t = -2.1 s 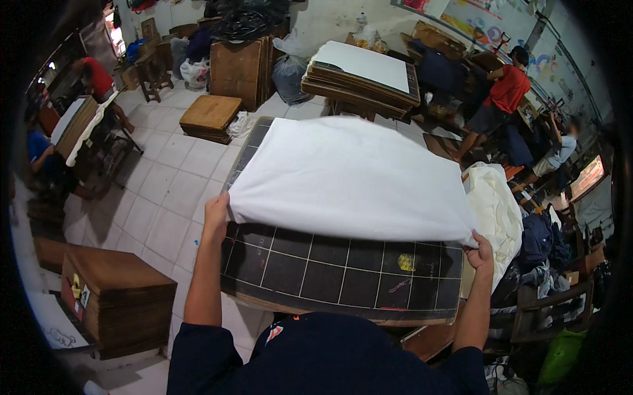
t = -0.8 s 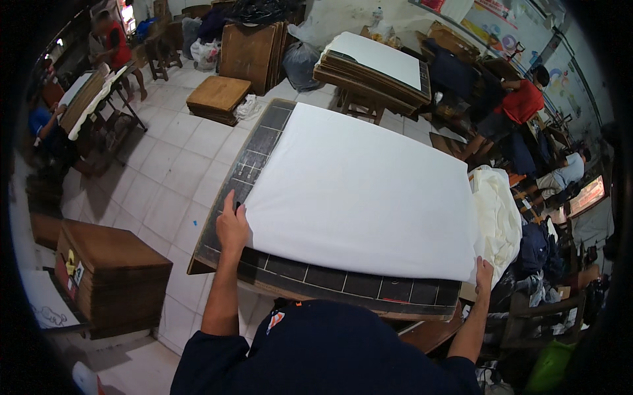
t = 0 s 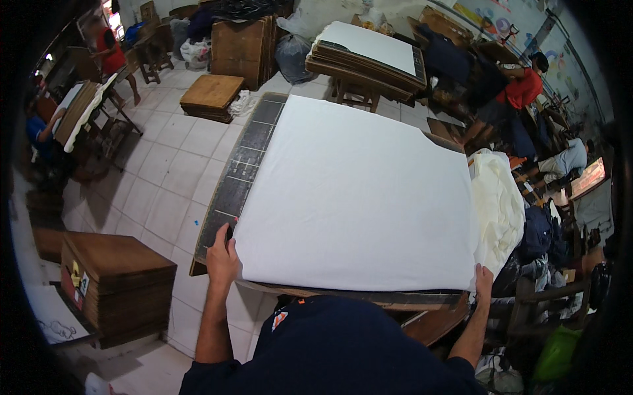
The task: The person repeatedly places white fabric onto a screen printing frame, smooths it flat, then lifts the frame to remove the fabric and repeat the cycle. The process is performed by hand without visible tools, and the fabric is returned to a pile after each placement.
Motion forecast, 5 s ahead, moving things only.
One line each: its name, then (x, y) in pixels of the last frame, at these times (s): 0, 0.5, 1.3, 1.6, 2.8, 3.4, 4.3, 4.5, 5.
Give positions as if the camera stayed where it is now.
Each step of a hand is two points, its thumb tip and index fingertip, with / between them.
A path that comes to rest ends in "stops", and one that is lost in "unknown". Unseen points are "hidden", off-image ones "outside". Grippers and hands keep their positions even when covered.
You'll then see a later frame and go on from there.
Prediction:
white fabric panel: (360, 197) (368, 204) (361, 203) (360, 206) (368, 216) (366, 215) (366, 215) (362, 213) (352, 209)
left hand: (232, 240)/(226, 224) (241, 221)/(229, 204) (228, 240)/(219, 224) (226, 245)/(217, 229) (219, 246)/(209, 223) (220, 247)/(209, 225) (220, 247)/(211, 226) (223, 247)/(209, 231) (219, 256)/(205, 244)
right hand: (478, 264)/(475, 275) (476, 258)/(473, 263) (478, 273)/(477, 278) (476, 278)/(475, 283) (471, 286)/(469, 290) (469, 288)/(468, 289) (467, 289)/(465, 292) (466, 285)/(459, 289) (470, 285)/(465, 292)

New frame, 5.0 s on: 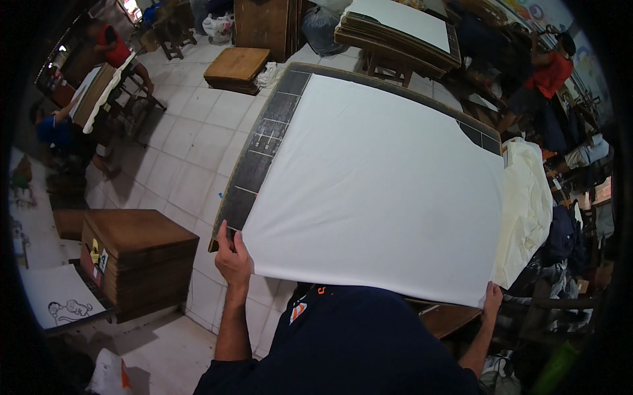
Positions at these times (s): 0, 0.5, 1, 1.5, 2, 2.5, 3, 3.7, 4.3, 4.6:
white fabric panel: (381, 190) (389, 193) (398, 192) (394, 193) (395, 187) (381, 183) stops
left hand: (237, 234)/(223, 222) (264, 189)/(249, 180) (311, 85)/(298, 82) (310, 77)/(299, 68) (376, 113)/(373, 93) (377, 114)/(369, 93) (279, 124)/(268, 123) (285, 132)/(275, 131) (294, 106)/(284, 106) (340, 112)/(334, 93)
right hand: (491, 282)/(485, 288) (489, 285)/(478, 283) (485, 296)/(475, 300) (480, 302)/(474, 305) (407, 167)/(416, 143) (387, 116)/(398, 98) unknown

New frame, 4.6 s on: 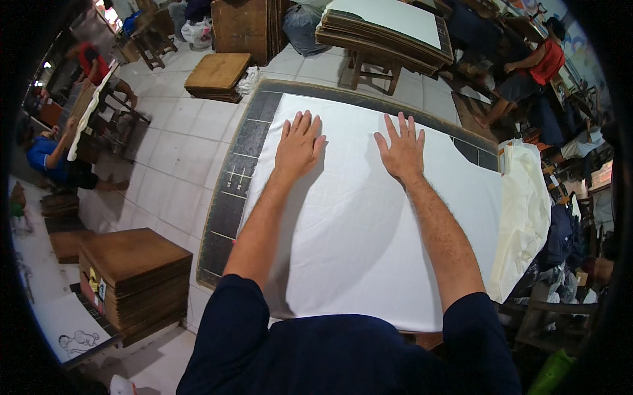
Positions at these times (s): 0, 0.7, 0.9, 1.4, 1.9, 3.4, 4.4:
white fabric panel: (368, 210) (370, 210) (369, 208) (343, 219) (337, 237) (356, 230) (392, 252)
left hand: (319, 135)/(311, 113) (316, 111)/(301, 94) (322, 163)/(308, 135) (225, 264)/(216, 262) (234, 284)/(227, 285) (248, 294)/(256, 287) (336, 323)/(328, 318)
right hand: (379, 137)/(390, 116) (379, 137)/(390, 117) (379, 137)/(390, 117) (279, 207)/(281, 175) (266, 235)/(260, 204) (324, 246)/(318, 219) (385, 278)/(376, 256)

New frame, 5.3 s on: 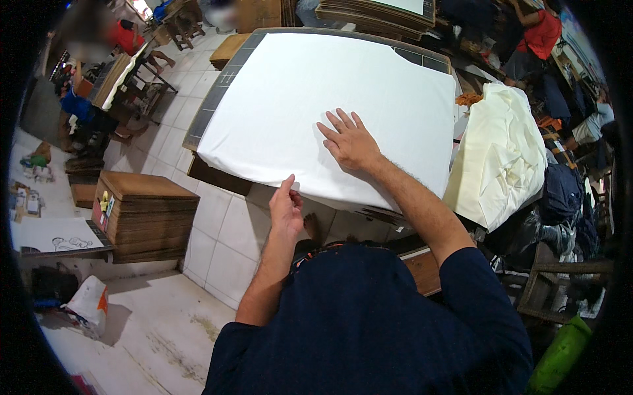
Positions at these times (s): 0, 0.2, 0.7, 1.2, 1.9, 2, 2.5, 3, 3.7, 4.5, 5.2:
white fabric panel: (334, 114) (333, 114) (336, 118) (335, 117) (344, 122) (346, 121) (342, 115) (329, 113) (323, 105) stops
black gridded wooden board: hidden hidden hidden hidden hidden hidden hidden hidden (218, 101) (229, 113) (219, 119)
left hand: (290, 176)/(288, 186) (303, 182)/(303, 185) (297, 198)/(298, 201) (274, 177)/(261, 166) (381, 220)/(387, 202) (383, 219)/(387, 205) (371, 193)/(373, 178) (224, 134)/(205, 125) (204, 123)/(197, 116) (206, 155)/(207, 154) (198, 155)/(197, 156)
right hand: (329, 142)/(323, 123) (329, 143)/(323, 123) (309, 212)/(297, 184) (409, 197)/(427, 175) (411, 222)/(417, 217) (411, 222)/(416, 219) (396, 165)/(412, 143) (406, 168)/(419, 146) (345, 134)/(360, 116) (282, 60)/(297, 45) (243, 87)/(252, 65)

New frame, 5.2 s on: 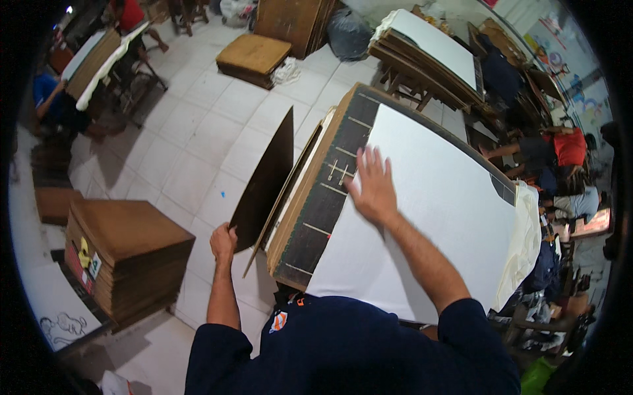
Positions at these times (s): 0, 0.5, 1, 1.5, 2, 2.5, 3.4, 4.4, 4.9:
black gridded wooden board: (265, 183) (255, 177) (418, 226) (463, 248) (514, 317) (554, 237) (482, 289) (456, 244) (452, 244)
left hand: (233, 229)/(229, 228) (208, 243)/(207, 237) (300, 318)/(281, 280) (296, 285)/(325, 264) (323, 365)/(353, 330) (430, 317)/(421, 293) (325, 258)/(323, 258) (291, 223)/(279, 210) (279, 224)/(278, 210)
right hand: (347, 181)/(363, 152) (289, 255)/(292, 217) (454, 264)/(458, 243) (477, 333)/(485, 311) (564, 323)/(572, 309) (535, 347)/(540, 328) (473, 337)/(476, 327) (440, 311)/(429, 306) (473, 331)/(470, 328)

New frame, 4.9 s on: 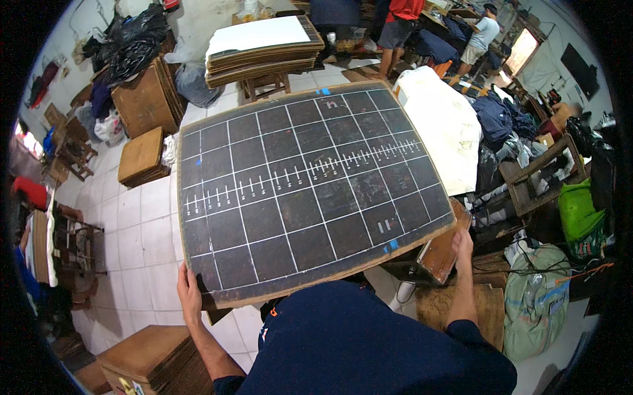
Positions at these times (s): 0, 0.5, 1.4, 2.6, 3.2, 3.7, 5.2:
black gridded wooden board: (309, 186) (306, 188) (314, 185) (305, 173) stops
white fabric panel: (442, 123) (442, 123) (442, 123) (423, 126) (433, 126) (424, 128) (310, 206)
left hand: (191, 269)/(188, 260) (190, 273)/(185, 265) (251, 246)/(230, 232) (298, 210)/(280, 199) (459, 160)/(461, 137) (426, 154)/(428, 142) (200, 345)/(220, 316)
right hand: (462, 229)/(459, 227) (456, 210)/(453, 207) (449, 210)/(447, 209) (483, 163)/(478, 159) (484, 153)/(482, 143) (488, 159)/(481, 147) (421, 223)/(405, 214)

